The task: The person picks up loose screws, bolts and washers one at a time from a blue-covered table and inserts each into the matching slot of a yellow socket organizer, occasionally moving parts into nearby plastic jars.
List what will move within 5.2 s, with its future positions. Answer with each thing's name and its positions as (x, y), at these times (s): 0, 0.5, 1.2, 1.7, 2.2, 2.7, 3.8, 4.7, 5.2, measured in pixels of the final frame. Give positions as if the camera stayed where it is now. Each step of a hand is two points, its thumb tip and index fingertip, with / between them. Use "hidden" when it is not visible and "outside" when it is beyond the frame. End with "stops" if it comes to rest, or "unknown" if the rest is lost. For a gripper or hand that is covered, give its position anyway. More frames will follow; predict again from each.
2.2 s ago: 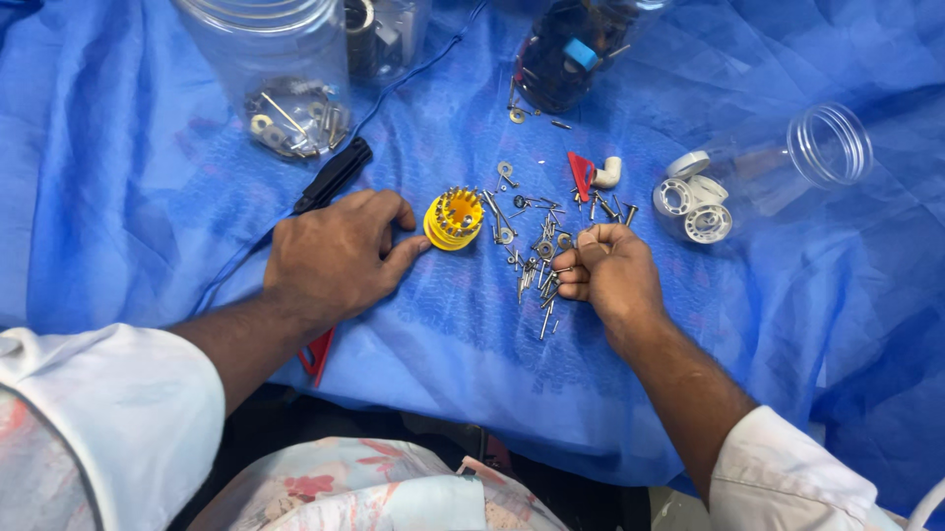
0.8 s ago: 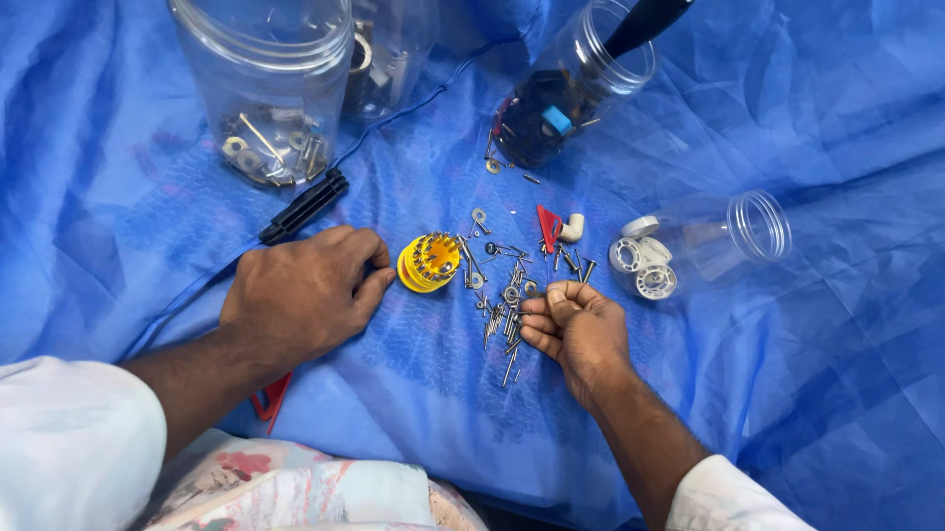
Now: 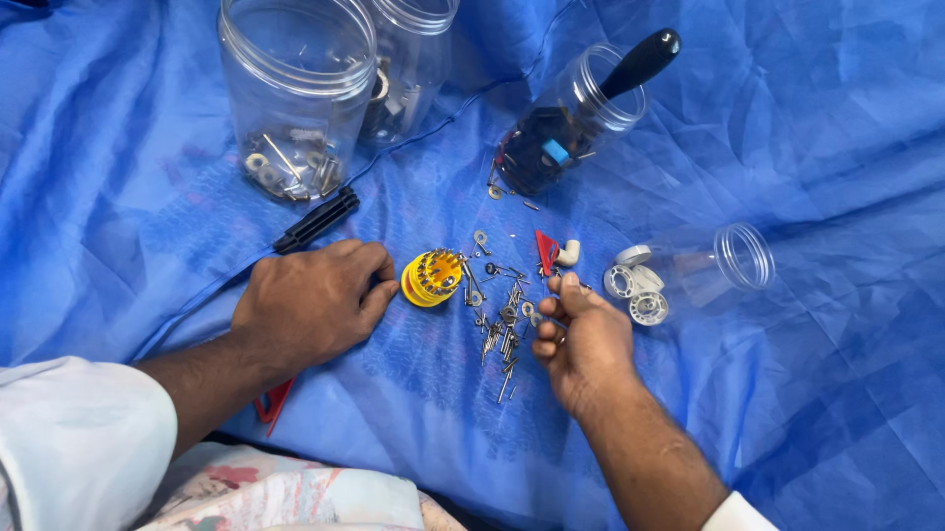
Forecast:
red triangular plastic piece: (275, 404) (275, 404) (275, 404) (275, 404) hidden hidden (456, 218) (412, 205) (396, 200)
large white plastic bearing ring: hidden hidden (246, 364) hidden hidden hidden (388, 285) (462, 211) (687, 241)
left hand: (393, 291)/(384, 269) (389, 292)/(384, 273) (334, 269)/(346, 264) (274, 365)/(285, 345) (283, 382)/(269, 352) (306, 382)/(305, 367) (474, 182)/(483, 212) (453, 157)/(475, 162) (402, 234)/(430, 202)
right hand: (570, 274)/(550, 284) (550, 117)/(526, 106) (537, 431)/(595, 342) (535, 424)/(594, 339) (535, 428)/(591, 344) (491, 371)/(516, 312) (491, 273)/(465, 277) (482, 236)/(472, 214) (679, 233)/(663, 225)

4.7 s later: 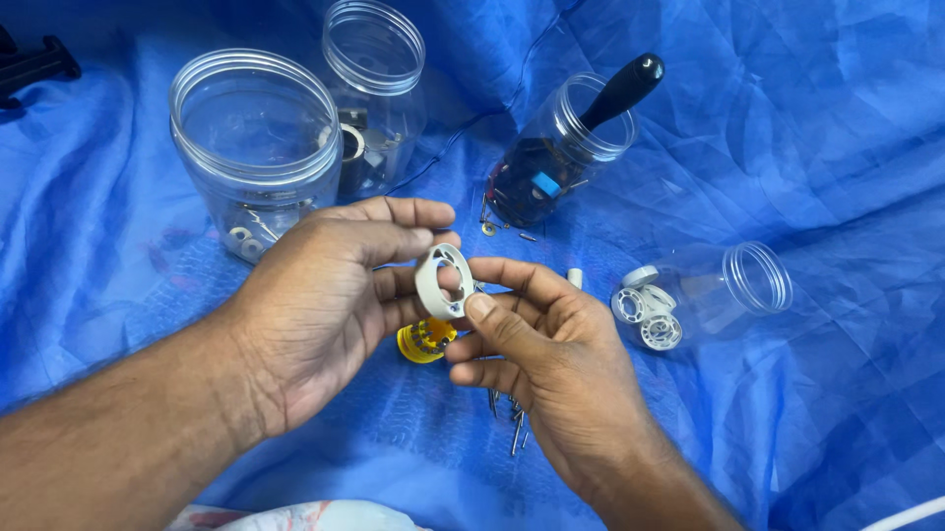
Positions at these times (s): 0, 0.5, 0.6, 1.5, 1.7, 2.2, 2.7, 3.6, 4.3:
red triangular plastic piece: (388, 297) (369, 285) (383, 300) (424, 291) (533, 258) (478, 264) (435, 269) (467, 203) (666, 64)
large white plastic bearing ring: (444, 282) (685, 277) (771, 289) hidden hidden hidden hidden hidden hidden
left hand: (429, 228)/(455, 221) (388, 292)/(414, 254) (355, 311)/(407, 267) (370, 309)/(396, 281) (477, 277)/(485, 253) (553, 312)/(577, 283) (397, 276)/(424, 257) (447, 215)/(432, 212) (571, 155)/(583, 73)
right hand: (468, 305)/(457, 272) (676, 270)/(659, 258) (760, 275)/(749, 260) (796, 292)/(809, 266) (636, 297)/(626, 269) (594, 290)/(571, 272) (576, 292)/(584, 277) (700, 64)/(693, 59) (689, 66)/(699, 54)

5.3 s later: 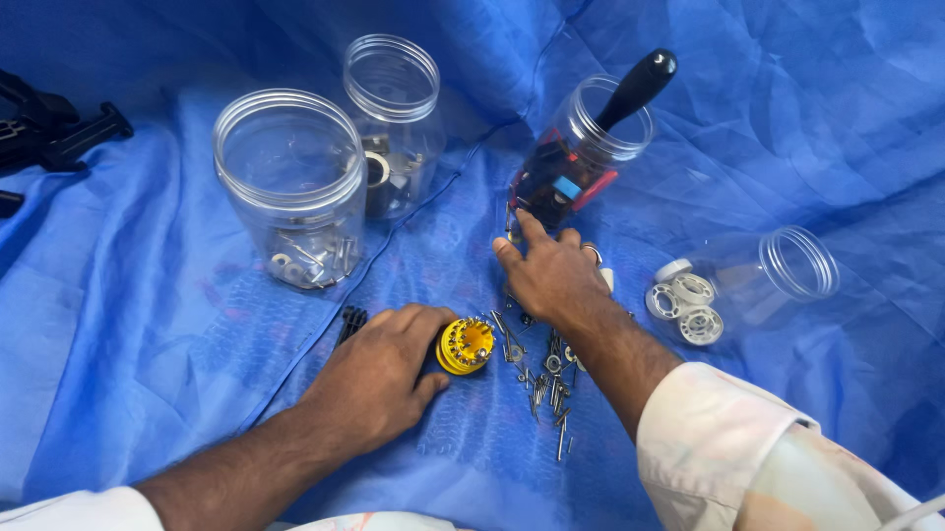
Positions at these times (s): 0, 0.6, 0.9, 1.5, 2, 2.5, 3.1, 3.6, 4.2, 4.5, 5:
metal screwdriver bit: hidden hidden hidden hidden hidden (565, 308) (495, 325) (495, 329) hidden hidden hidden
right hand: (498, 243)/(525, 209) (511, 258)/(524, 224) (525, 296)/(508, 274) (534, 321)/(538, 303) (552, 334)/(551, 322) (572, 311)/(569, 280) (510, 333)/(504, 322) (516, 330)/(506, 285) (490, 334)/(485, 291) (529, 361)/(538, 331) (551, 369)/(554, 333)

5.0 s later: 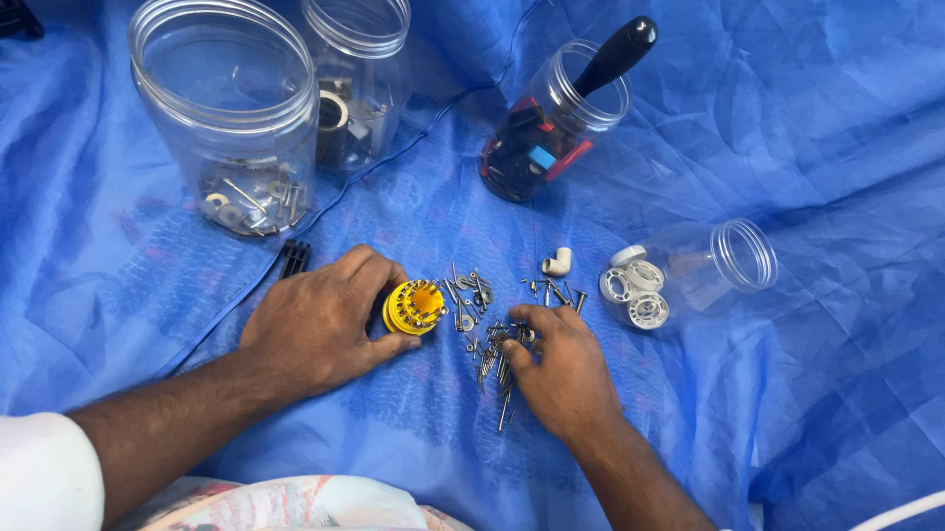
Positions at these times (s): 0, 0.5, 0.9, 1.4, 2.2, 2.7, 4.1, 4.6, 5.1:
metal screwdriver bit: hidden hidden hidden hidden hidden hidden (461, 282) (431, 279) hidden
left hand: (412, 350)/(401, 285) (413, 349)/(401, 284) (413, 349)/(405, 284) (382, 241)/(396, 214) (392, 184)/(417, 171) (390, 148)/(416, 135) (401, 310)/(394, 241) (401, 322)/(414, 261) (414, 329)/(394, 265)
right hand: (506, 347)/(513, 312) (523, 342)/(519, 332) (552, 300)/(561, 289) (566, 286)/(561, 271) (362, 309)/(385, 255) (410, 292)/(445, 276) (479, 270)/(473, 273) (444, 284)/(448, 276) (501, 329)/(502, 312)

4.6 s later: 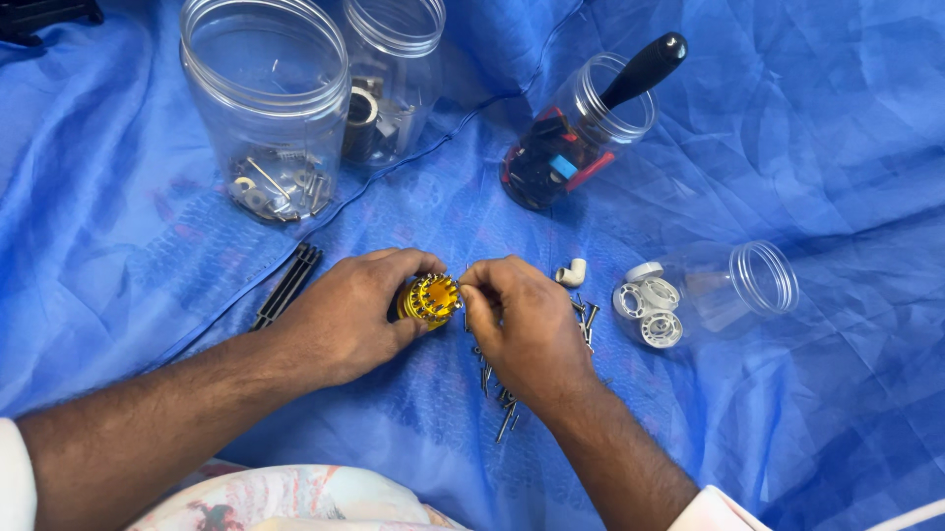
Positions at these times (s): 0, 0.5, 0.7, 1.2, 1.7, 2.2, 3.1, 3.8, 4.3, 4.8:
metal screwdriver bit: hidden hidden hidden hidden hidden hidden (584, 346) (459, 291) stops
left hand: (425, 326)/(440, 268) (437, 334)/(420, 270) (441, 336)/(411, 267) (434, 345)/(421, 276) (447, 332)/(426, 275) (444, 336)/(424, 274) (440, 362)/(433, 282) (437, 363)/(420, 293) stops
right hand: (469, 292)/(472, 284) (520, 339)/(521, 323) (532, 349)/(538, 331) (495, 369)/(502, 330) (541, 414)/(565, 362) (550, 426)/(567, 378) (579, 357)/(580, 347) (469, 299)/(472, 294) (472, 297)/(481, 301) (470, 300)/(480, 308)

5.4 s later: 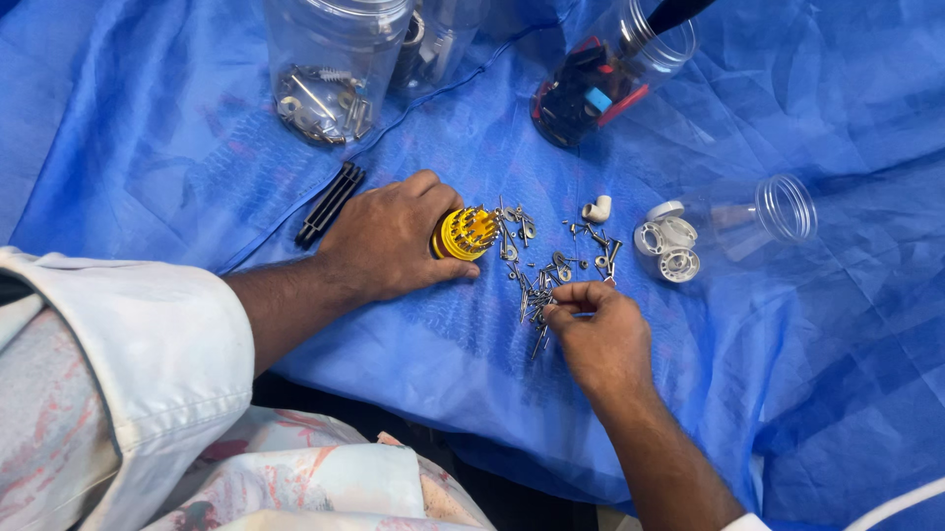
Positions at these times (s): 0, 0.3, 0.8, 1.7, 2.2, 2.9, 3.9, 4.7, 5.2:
metal screwdriver bit: hidden hidden hidden hidden hidden hidden (560, 196) (476, 200) (475, 200)
right hand: (549, 310)/(558, 300) (534, 316)/(550, 294) (580, 313)/(575, 302) (562, 312)/(566, 301) (641, 310)/(641, 299) (605, 265)/(612, 267) (575, 198)/(570, 180) (490, 203)/(505, 79) (484, 210)/(493, 81)

